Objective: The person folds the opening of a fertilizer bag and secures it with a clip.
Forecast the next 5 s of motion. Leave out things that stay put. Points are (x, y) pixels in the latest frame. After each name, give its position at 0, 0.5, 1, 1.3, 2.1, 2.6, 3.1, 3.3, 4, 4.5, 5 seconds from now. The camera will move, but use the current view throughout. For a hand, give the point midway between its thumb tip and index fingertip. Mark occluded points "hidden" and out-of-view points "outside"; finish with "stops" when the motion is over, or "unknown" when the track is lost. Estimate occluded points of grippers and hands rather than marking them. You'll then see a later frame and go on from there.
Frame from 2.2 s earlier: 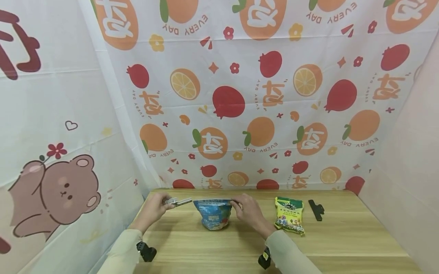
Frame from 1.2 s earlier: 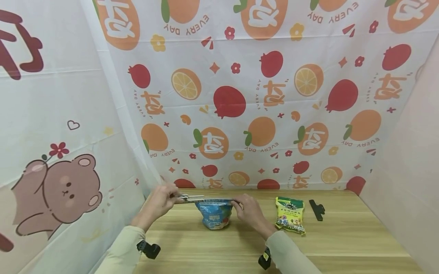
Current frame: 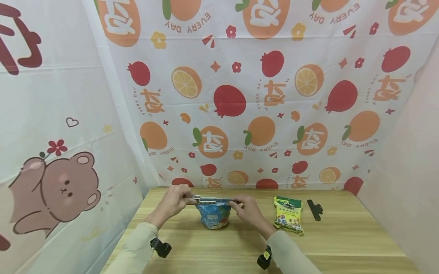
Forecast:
silver metal clip: (202, 200) (208, 200) (213, 201) stops
left hand: (183, 201) (190, 201) (195, 201) (196, 201) (199, 201) (199, 199) (196, 198) (191, 202) (191, 202) (192, 203) (197, 203)
right hand: (217, 204) (218, 204) (218, 204) (219, 204) (220, 203) (220, 202) (214, 200) (212, 200) (212, 200) (212, 200) (206, 204)

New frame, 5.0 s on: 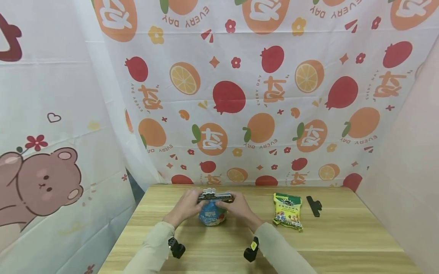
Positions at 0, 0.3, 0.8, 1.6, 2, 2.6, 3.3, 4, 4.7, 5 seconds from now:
silver metal clip: (213, 196) (213, 195) (212, 195) (209, 194) (209, 193) (206, 187) (205, 186) (204, 186) (203, 189) (203, 190)
left hand: (196, 201) (195, 201) (194, 201) (188, 201) (188, 199) (185, 196) (177, 198) (177, 199) (176, 202) (175, 203)
right hand: (205, 202) (204, 202) (204, 201) (207, 204) (208, 205) (209, 211) (209, 214) (207, 216) (206, 220) (206, 222)

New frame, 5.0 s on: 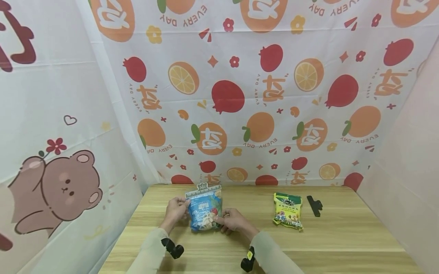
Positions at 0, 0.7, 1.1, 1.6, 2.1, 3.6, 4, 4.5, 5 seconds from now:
silver metal clip: (203, 190) (203, 194) (202, 195) (203, 197) (202, 197) (197, 196) stops
right hand: (205, 221) (203, 224) (203, 224) (203, 223) (202, 223) (195, 222) (194, 221) (194, 220) (197, 217)

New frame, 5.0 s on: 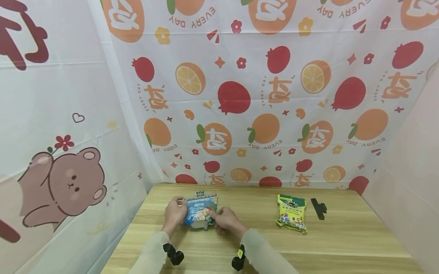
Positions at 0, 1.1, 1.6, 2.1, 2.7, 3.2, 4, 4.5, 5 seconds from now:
left hand: (172, 200) (200, 197) (218, 203) (234, 210) (246, 221) (253, 223) (264, 224) (267, 224) (273, 223)
right hand: (200, 217) (216, 209) (229, 216) (242, 221) (262, 220) (276, 215) (288, 211) (291, 211) (291, 209)

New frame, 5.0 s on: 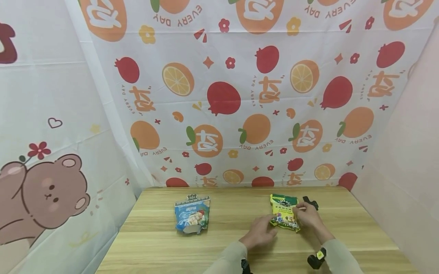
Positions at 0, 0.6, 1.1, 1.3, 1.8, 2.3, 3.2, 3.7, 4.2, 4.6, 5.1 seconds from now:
yellow and green fertilizer bag: (284, 212) (284, 212) (285, 211) (284, 212) (283, 211) (281, 211) (277, 210) (275, 211) (273, 213) stops
left hand: (267, 224) (268, 224) (268, 225) (269, 226) (268, 226) (266, 226) (260, 222) (259, 219) (256, 217) (254, 216) (253, 215)
right hand: (284, 209) (282, 206) (281, 206) (280, 206) (279, 205) (277, 204) (273, 206) (272, 207) (270, 209) (269, 211) (268, 213)

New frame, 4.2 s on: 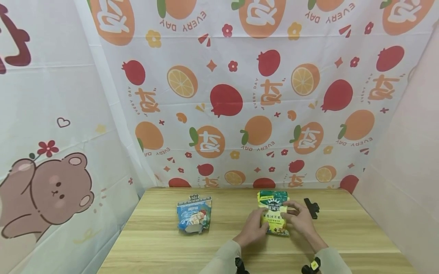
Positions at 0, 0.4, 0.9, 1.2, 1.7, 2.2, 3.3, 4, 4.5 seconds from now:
right hand: (271, 210) (270, 211) (269, 213) (269, 214) (267, 216) stops

